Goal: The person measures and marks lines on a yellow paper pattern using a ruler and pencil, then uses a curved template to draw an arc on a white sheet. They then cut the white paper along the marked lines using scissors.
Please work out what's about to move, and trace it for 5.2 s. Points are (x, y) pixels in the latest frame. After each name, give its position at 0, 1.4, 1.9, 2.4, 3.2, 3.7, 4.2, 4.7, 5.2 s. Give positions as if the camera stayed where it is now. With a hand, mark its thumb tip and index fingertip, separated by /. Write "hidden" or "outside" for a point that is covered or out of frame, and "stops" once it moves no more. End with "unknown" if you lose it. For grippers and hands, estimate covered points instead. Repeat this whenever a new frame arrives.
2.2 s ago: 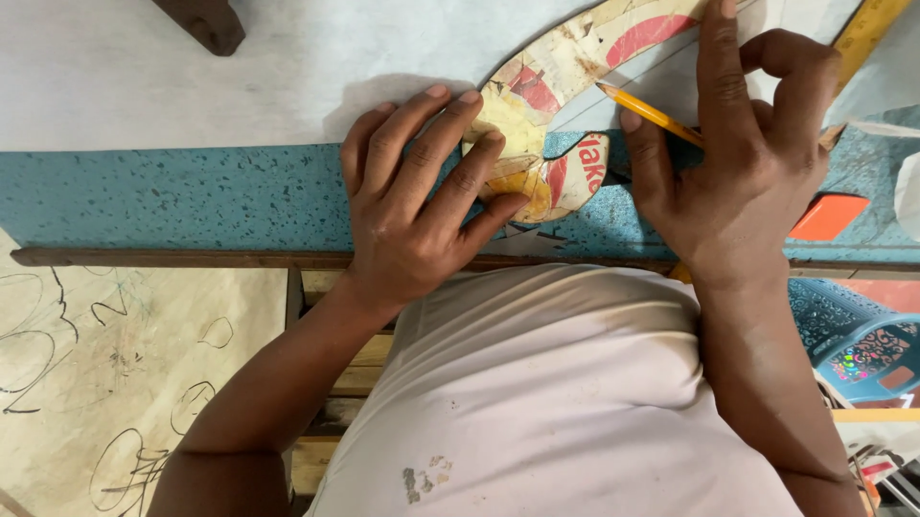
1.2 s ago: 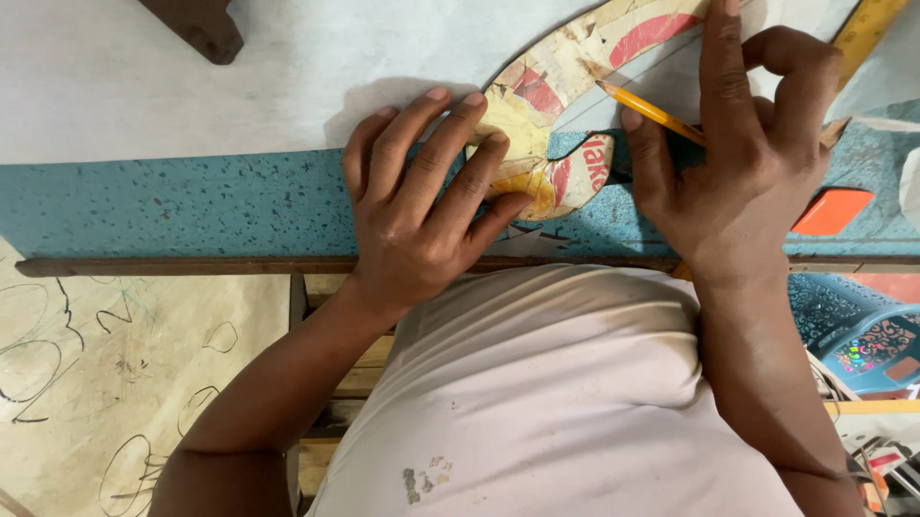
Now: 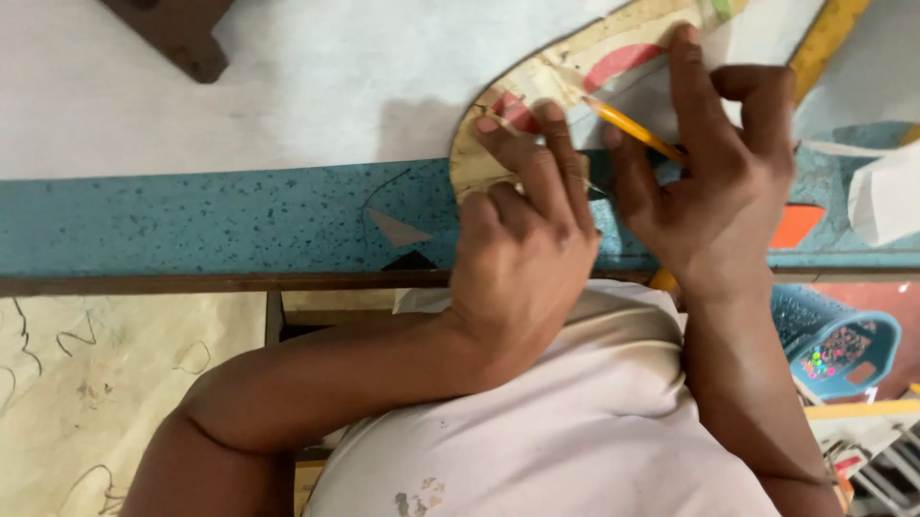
curved cardboard template: (539, 83) (521, 79) (506, 100) (498, 142) (551, 68) (548, 76) (530, 86) (545, 71) (560, 52)
yellow pencil: (658, 145) (580, 55) (519, 40) (496, 52) outside outside outside (588, 29) (372, 226)
left hand: (547, 168)/(543, 104) (647, 239)/(557, 90) (533, 162)/(529, 110) (557, 194)/(551, 171) (641, 236)/(574, 71) (632, 239)/(563, 73) (483, 164)/(549, 77) (492, 191)/(568, 94) (574, 204)/(596, 211)
right hand: (621, 122)/(689, 29) (574, 25)/(564, 42) (474, 12)/(495, 58) (442, 40)/(474, 82) outside outside unknown

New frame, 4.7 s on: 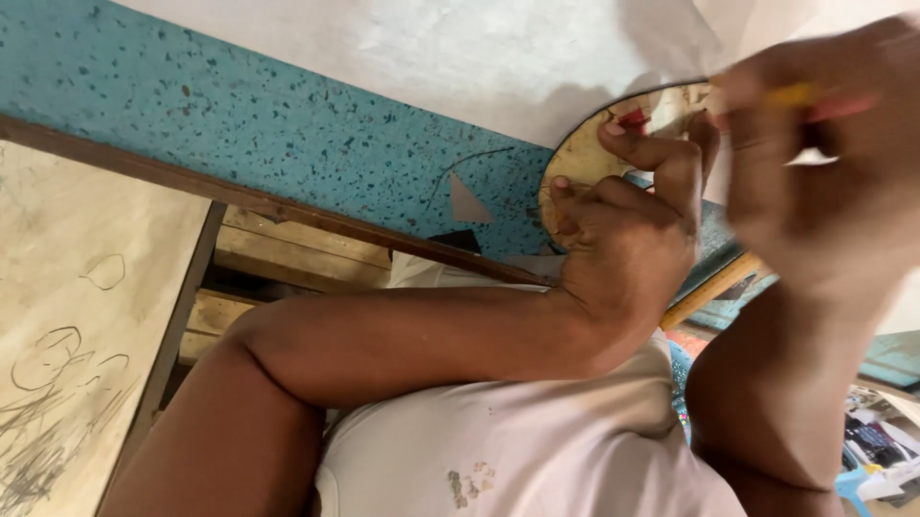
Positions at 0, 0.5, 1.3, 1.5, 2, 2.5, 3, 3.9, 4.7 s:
curved cardboard template: (664, 109) (673, 97) (670, 102) (669, 103) (714, 132) (710, 173) (666, 157) (768, 508) (707, 356)
yellow pencil: (788, 96) (544, 202) (918, 96) outside outside (812, 430) (673, 422) outside (643, 373)
wooden drawer: hidden hidden hidden hidden hidden hidden (741, 403) (701, 341) (688, 351)
left hand: (568, 199)/(671, 137) (636, 235)/(647, 247) (653, 232)/(710, 106) (668, 262)/(707, 110) (655, 194)/(710, 104) (648, 194)/(646, 185) (606, 200)/(604, 156) (607, 353)/(651, 328) (593, 377)/(586, 365)
right hand: (739, 68)/(711, 103) (554, 178)/(566, 222) outside/(883, 97) outside outside (806, 406)/(786, 411) (657, 418)/(653, 412) (765, 500)/(776, 495) (658, 373)/(670, 358)

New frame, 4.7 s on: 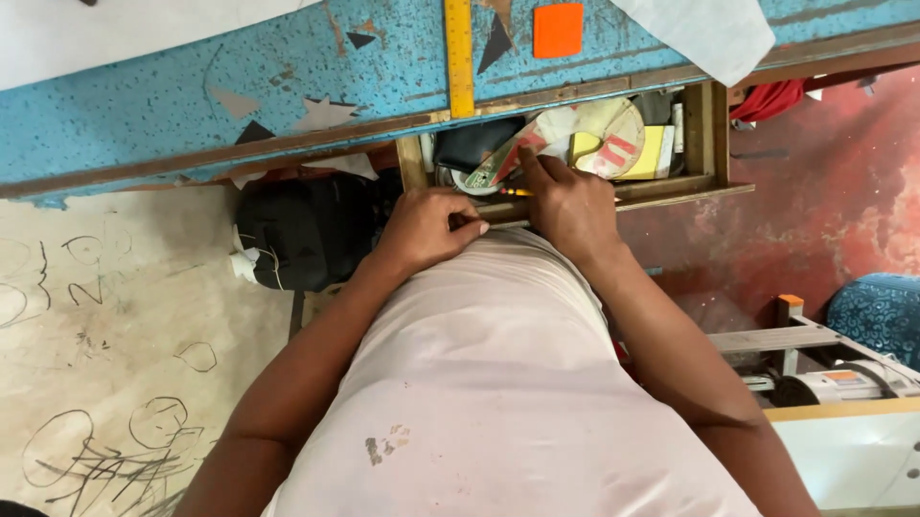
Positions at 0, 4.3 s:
yellow pencil: (520, 191) outside
wooden drawer: (568, 151) (571, 92)
left hand: (485, 227)/(478, 222) outside
right hand: (538, 184)/(529, 158) outside

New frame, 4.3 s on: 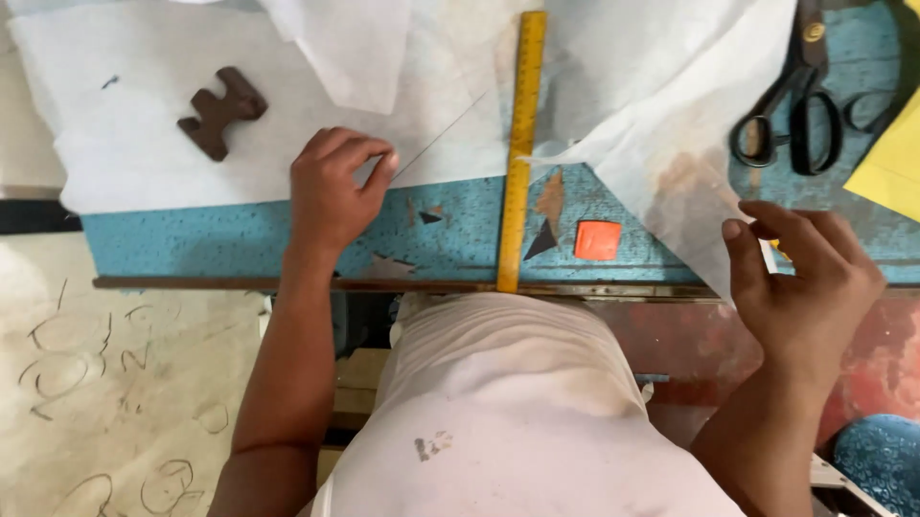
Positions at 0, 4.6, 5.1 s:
black tailor's scissors: (799, 79) (300, 223) (309, 221)
right hand: (747, 204)/(757, 201) (265, 254)/(278, 288) (274, 251)/(283, 286)

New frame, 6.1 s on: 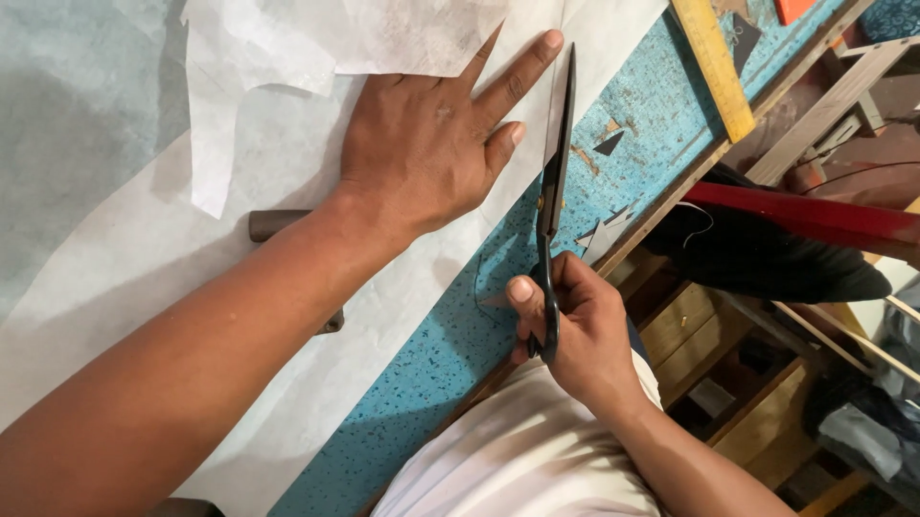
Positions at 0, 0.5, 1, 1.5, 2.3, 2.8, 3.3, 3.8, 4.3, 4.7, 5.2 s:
black tailor's scissors: (548, 215) (571, 185) (579, 165) (587, 145) (577, 143) (577, 127) (599, 107) (726, 117) (741, 17) outside outside
left hand: (516, 122)/(555, 32) (518, 120)/(556, 30) (520, 117)/(558, 30) (519, 118)/(554, 26) (520, 118)/(548, 18) (520, 120)/(552, 14) (518, 120)/(550, 17) (535, 56)/outside unknown
right hand: (514, 279)/(544, 308) (517, 254)/(550, 286) (519, 230)/(555, 265) (520, 209)/(559, 248) (528, 221)/(556, 256) (527, 201)/(560, 241) (546, 185)/(580, 223) (786, 136)/(781, 183) (841, 80)/(805, 81) (830, 46)/(812, 33) (813, 36)/(816, 11)

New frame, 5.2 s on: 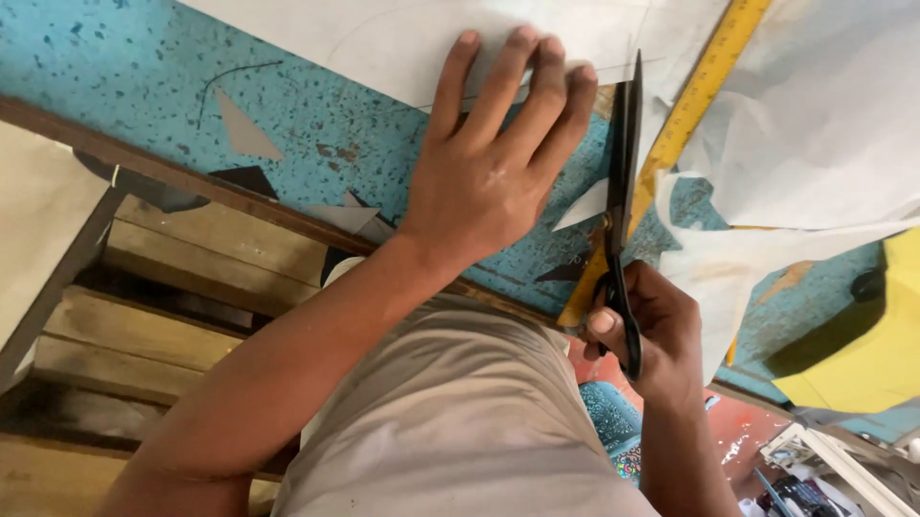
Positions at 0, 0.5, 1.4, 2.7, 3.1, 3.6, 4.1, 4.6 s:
yellow ruler: (673, 141) (673, 141) (673, 141) (673, 141) (703, 147) (901, 297) (866, 291) (866, 291)
black tailor's scissors: (617, 227) (616, 215) (639, 288) (846, 313) (902, 351) (902, 351) (902, 351) (851, 316)
left hand: (581, 129)/(594, 81) (572, 131)/(592, 78) (578, 120)/(596, 65) (576, 51)/(632, 33) (600, 52)/(638, 37) (577, 48)/(652, 37) (573, 61)/(651, 44) (620, 86)/(671, 58)
right hand: (591, 315)/(605, 315) (584, 302)/(605, 308) (642, 388)/(637, 371) (760, 327)/(769, 338) (656, 310)/(664, 305) (886, 256)/outside (547, 220)/(615, 147) (833, 337)/(851, 327)

